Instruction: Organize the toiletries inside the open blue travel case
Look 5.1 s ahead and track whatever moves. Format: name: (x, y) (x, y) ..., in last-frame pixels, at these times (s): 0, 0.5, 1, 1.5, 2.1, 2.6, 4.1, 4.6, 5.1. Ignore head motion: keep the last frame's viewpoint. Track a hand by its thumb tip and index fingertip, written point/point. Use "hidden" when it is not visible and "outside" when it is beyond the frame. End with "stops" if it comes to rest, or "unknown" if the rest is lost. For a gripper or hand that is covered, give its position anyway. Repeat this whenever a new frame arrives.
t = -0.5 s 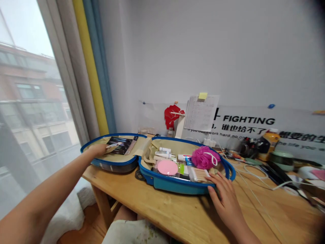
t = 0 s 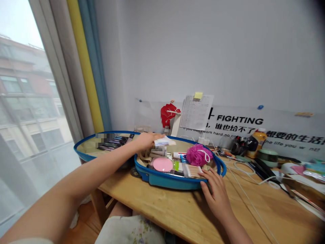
blue travel case: (146, 159) (146, 159) (146, 159) (146, 159) (146, 159) (146, 159) (146, 159) (144, 158) (153, 158)
white tissue packet: (164, 142) (183, 155) (181, 157) (179, 153) stops
pack of dark makeup brushes: (114, 142) (114, 142) (114, 142) (114, 142) (116, 142) (125, 133) (151, 156) stops
left hand: (155, 141)/(163, 136) (173, 152)/(182, 148) (172, 158)/(180, 153) (123, 144)/(125, 138) (113, 152)/(118, 145) (116, 144)/(121, 136) (117, 154)/(120, 149) (117, 166)/(120, 164) (136, 173)/(138, 170)
right hand: (201, 182)/(199, 174) (201, 183)/(199, 174) (202, 182)/(199, 174) (202, 182)/(199, 174) (202, 182)/(200, 174) (202, 182)/(199, 174) (202, 181)/(199, 174) (209, 171)/(205, 166) (222, 162)/(217, 162)

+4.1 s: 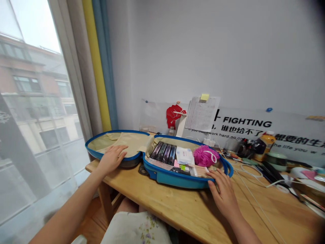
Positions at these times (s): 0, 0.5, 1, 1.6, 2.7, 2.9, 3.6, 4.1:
blue travel case: (153, 158) (152, 156) (160, 157) stops
pack of dark makeup brushes: (164, 154) (164, 154) (164, 154) (160, 149) (161, 148) (163, 149) (127, 131) (117, 146)
left hand: (126, 152)/(128, 148) (126, 163)/(128, 162) (144, 170)/(145, 168) (114, 170)/(117, 162) (119, 174)/(120, 161) stops
right hand: (209, 181)/(205, 174) (216, 172)/(211, 167) (228, 164)/(223, 164) (179, 151)/(186, 150) (170, 155)/(179, 153) (169, 154)/(176, 152) (148, 144)/(144, 133) (123, 157)/(124, 147)

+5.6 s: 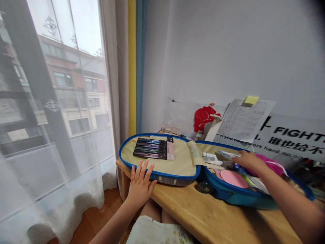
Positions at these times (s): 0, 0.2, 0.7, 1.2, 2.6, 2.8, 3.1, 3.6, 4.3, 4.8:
magenta bath pouf: (270, 165) (270, 165) (270, 165) (270, 165) hidden hidden (154, 141) (132, 150) stops
white tissue packet: (230, 156) (209, 136) (144, 160) (140, 161) (148, 161) stops
right hand: (229, 153)/(231, 149) (214, 144)/(214, 138) (153, 163)/(149, 159) (146, 166)/(144, 162) unknown

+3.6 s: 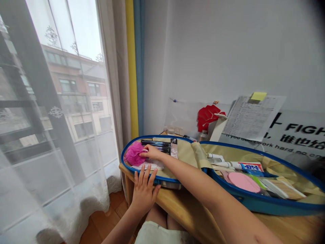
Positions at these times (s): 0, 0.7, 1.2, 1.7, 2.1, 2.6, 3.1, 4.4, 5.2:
toothpaste tube: (247, 167) (247, 167) (247, 167) (244, 165) (242, 165) (240, 154) (193, 143) (154, 161) (159, 160)
right hand: (140, 152)/(142, 151) (175, 141)/(176, 138) (241, 158)/(243, 155) unknown

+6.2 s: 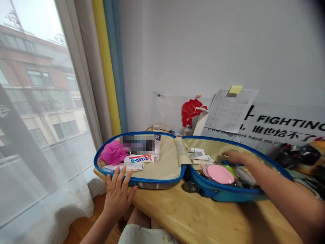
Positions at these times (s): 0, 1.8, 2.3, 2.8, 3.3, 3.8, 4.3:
pink oval sponge: (220, 174) (155, 170) (154, 168) stops
slim green and pink package: hidden hidden hidden (218, 174) (218, 174) (213, 169) (186, 137)
right hand: (215, 148)/(215, 149) (159, 174)/(157, 168) unknown

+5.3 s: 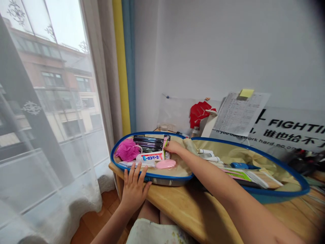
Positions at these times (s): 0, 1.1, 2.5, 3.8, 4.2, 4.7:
slim green and pink package: (235, 172) (226, 170) (168, 147) stops
slim green and pink package: (238, 177) (238, 177) (238, 177) (230, 174) (225, 148) (174, 147)
right hand: (163, 146)/(165, 146) (226, 173)/(225, 169) (167, 147)/(169, 149) (232, 179)/(227, 174) (215, 147)/(218, 149) (172, 144)/(173, 145)

